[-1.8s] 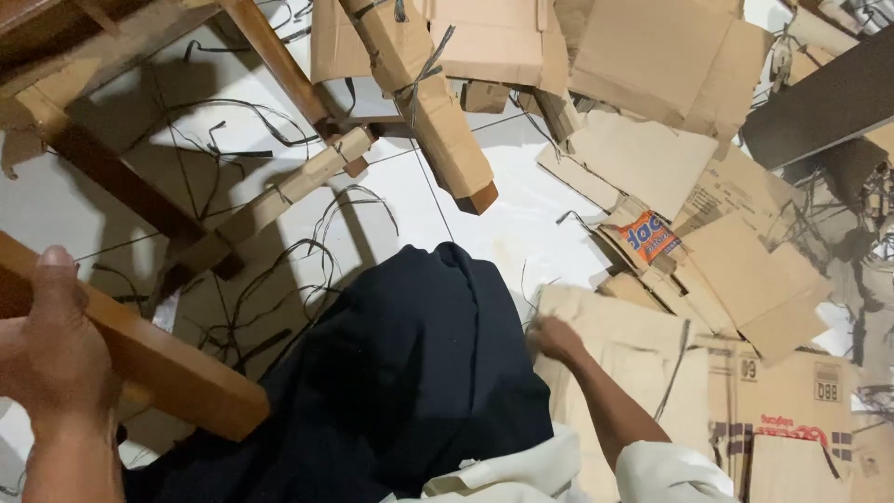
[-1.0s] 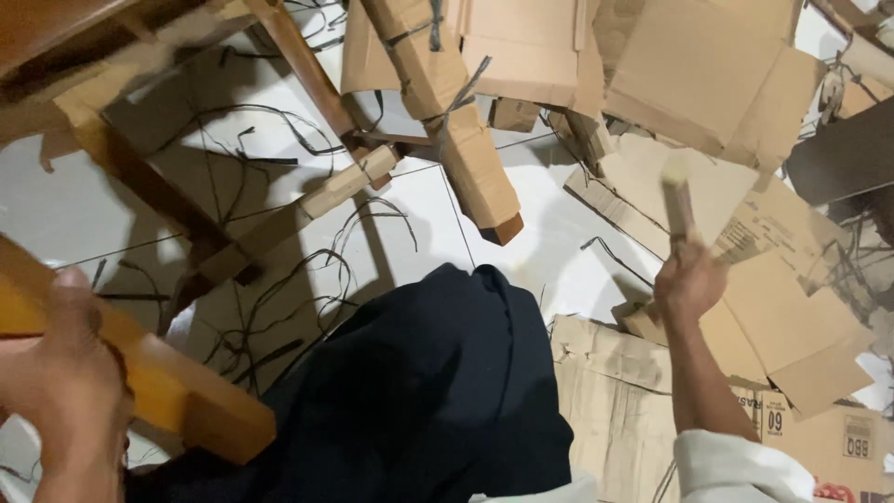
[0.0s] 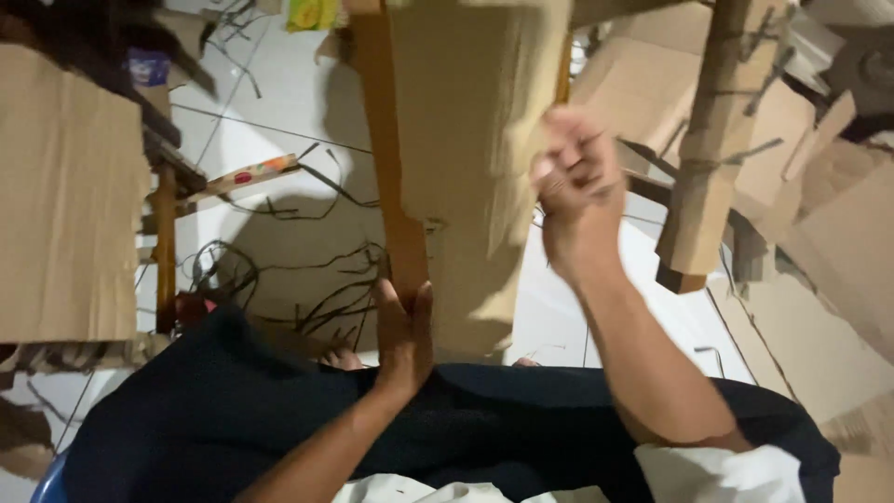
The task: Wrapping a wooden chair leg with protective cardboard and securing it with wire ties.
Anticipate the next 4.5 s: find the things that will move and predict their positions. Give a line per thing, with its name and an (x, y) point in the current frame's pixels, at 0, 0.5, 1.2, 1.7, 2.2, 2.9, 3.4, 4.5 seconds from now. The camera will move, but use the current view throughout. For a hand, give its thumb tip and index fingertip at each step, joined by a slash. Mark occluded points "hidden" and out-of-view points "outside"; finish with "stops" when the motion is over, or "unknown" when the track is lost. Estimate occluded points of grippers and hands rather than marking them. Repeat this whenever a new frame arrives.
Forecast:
creased brown cardboard sheet: (478, 175) (449, 186) (411, 214) (415, 217) (427, 216) (436, 205) (453, 203) (454, 216)
blue plastic basin: hidden outside outside outside outside (338, 181) (347, 224) (328, 220)
left hand: (429, 292)/(404, 268) (450, 334)/(409, 279) outside unknown
right hand: (541, 163)/(557, 116) (483, 207)/(483, 169) (393, 250)/(436, 180) (386, 247)/(440, 172) (402, 240)/(451, 165) (406, 221)/(461, 151) (424, 230)/(477, 162) (424, 253)/(479, 184)

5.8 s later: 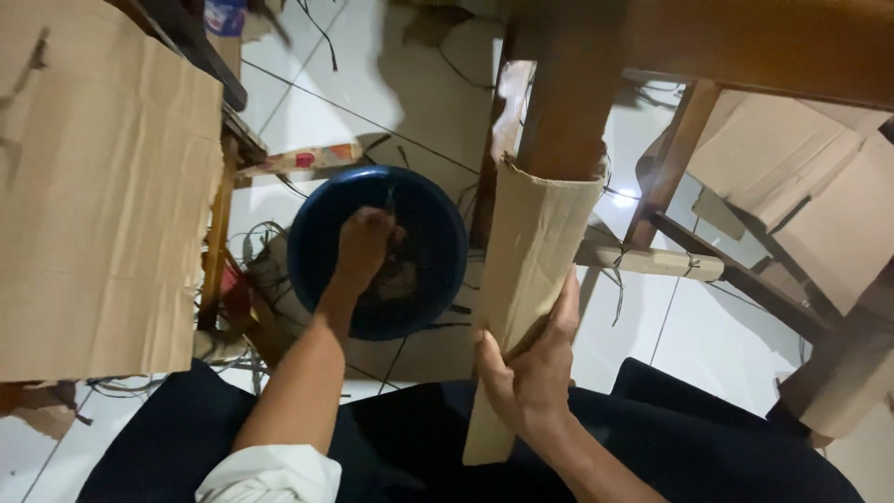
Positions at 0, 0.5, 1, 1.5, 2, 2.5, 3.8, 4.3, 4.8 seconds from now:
creased brown cardboard sheet: (528, 291) (520, 299) (524, 292) (527, 258) (524, 260) (537, 270) (541, 268) (548, 276) (551, 285)
black tie strip: (390, 204) (344, 177) (466, 236) (486, 142) (550, 143) (609, 144) (620, 135) (561, 159) (610, 142)
left hand: (388, 218)/(396, 226) (346, 174)/(336, 145) (474, 255)/(478, 254) (574, 191)/(496, 188) (584, 201)/(545, 172) (591, 205)/(535, 193) (510, 117)/(528, 118) (557, 137)/(567, 108) (597, 142)/(615, 127)
right hand: (486, 337)/(564, 269) (485, 334)/(576, 262) (488, 327)/(589, 256) (513, 234)/(592, 132) (554, 191)/(525, 192) (644, 144)/(617, 151) (612, 137)/(574, 178) (585, 145)/(562, 179) (624, 188)/(604, 190)

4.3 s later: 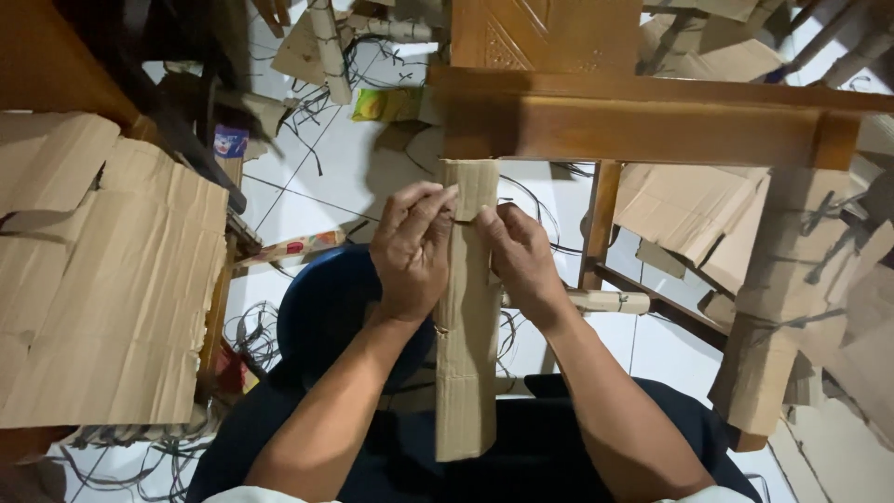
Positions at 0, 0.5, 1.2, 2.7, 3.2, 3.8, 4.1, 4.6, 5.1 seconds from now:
black tie strip: (465, 221) (499, 207) (501, 225) (474, 206) (484, 219) stops
left hand: (455, 206)/(459, 188) (485, 208)/(496, 197) (501, 225)/(490, 237) (462, 185)/(467, 176) (480, 239)/(475, 223) (475, 214)/(473, 219) (466, 212)/(463, 219) (459, 206)/(458, 220) (464, 202)/(451, 221)
right hand: (481, 210)/(477, 235) (515, 238)/(505, 241) (520, 206)/(519, 210) (485, 219)/(472, 209) (502, 215)/(498, 231) (514, 211)/(518, 230) (517, 208)/(512, 235) (510, 204)/(505, 230) (445, 305)/(512, 240)

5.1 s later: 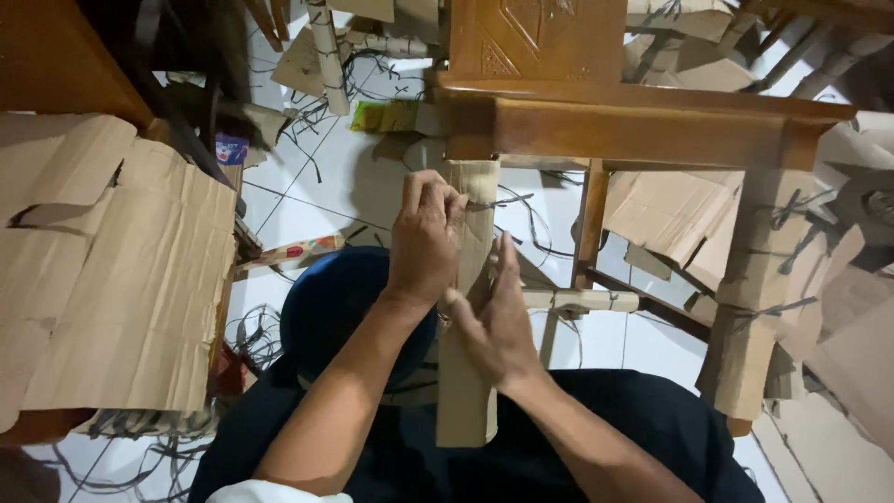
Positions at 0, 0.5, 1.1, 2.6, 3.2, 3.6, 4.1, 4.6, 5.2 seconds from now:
creased brown cardboard sheet: (467, 300) (461, 286) (453, 279) (450, 289) (450, 296) (451, 298) (459, 301) stops
black tie strip: (482, 204) (462, 204) stops
black tie strip: hidden hidden hidden (362, 231) (390, 244) (393, 241) (489, 253) (470, 235) (452, 242)
left hand: (463, 193)/(451, 211) (367, 228)/(382, 233) (403, 352)/(384, 315) (346, 235)/(367, 219) (467, 252)/(457, 265) (465, 260)/(457, 260) (481, 262)/(426, 242) (432, 232)/(423, 222) (455, 234)/(442, 223)
right hand: (447, 290)/(507, 230) (438, 294)/(503, 222) (427, 298)/(495, 224) (419, 299)/(484, 232) (425, 307)/(477, 226) (467, 251)/(443, 259) (493, 248)/(489, 263) (481, 267)/(469, 234) (453, 263)/(441, 253)

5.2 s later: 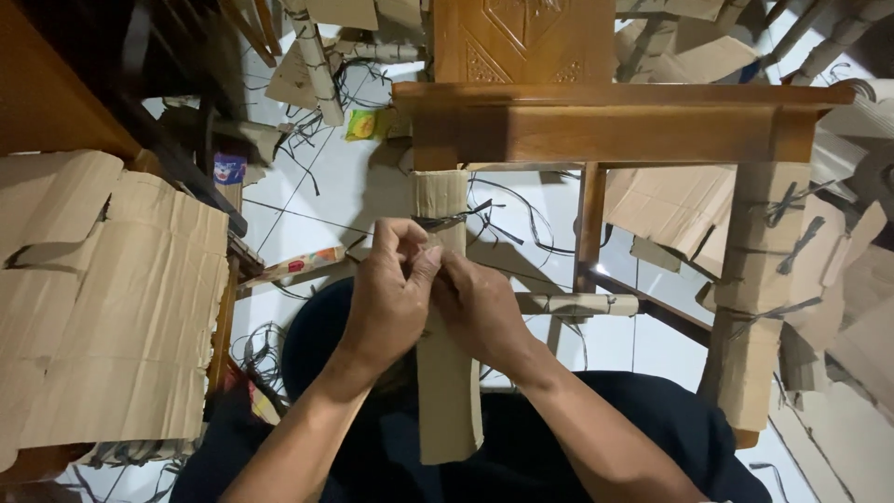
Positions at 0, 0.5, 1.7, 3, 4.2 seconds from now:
left hand: (436, 249)/(423, 238) (424, 272)/(436, 251) (451, 250)/(458, 278) (436, 284)/(439, 243) (425, 260)/(412, 281)
right hand: (437, 277)/(425, 268) (441, 280)/(425, 270) (439, 255)/(432, 239) (465, 265)/(454, 268) (474, 251)/(485, 268)

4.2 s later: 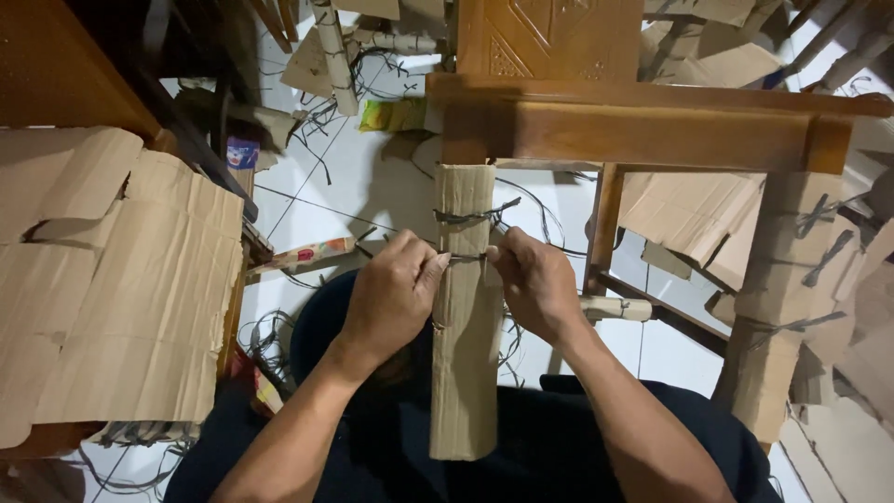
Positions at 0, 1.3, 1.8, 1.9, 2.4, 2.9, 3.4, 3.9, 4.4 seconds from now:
black tie strip: (468, 257) (485, 255) (487, 247) (488, 245) (485, 245) (475, 238) (472, 240) (473, 251) (467, 252)
left hand: (446, 256)/(432, 276) (473, 248)/(470, 254) (478, 260)/(482, 254) (474, 261)/(480, 255) (478, 253)/(484, 251) (470, 242)/(475, 246) (465, 240)/(471, 246) (464, 267)/(461, 224) (460, 265)/(463, 229)
right hand: (493, 248)/(503, 266) (501, 242)/(500, 267) (508, 239)/(494, 247) (518, 245)/(496, 206) (494, 252)/(480, 249) (486, 252)/(475, 242) (477, 259)/(471, 246) (484, 246)/(479, 242) (475, 252)/(471, 240)

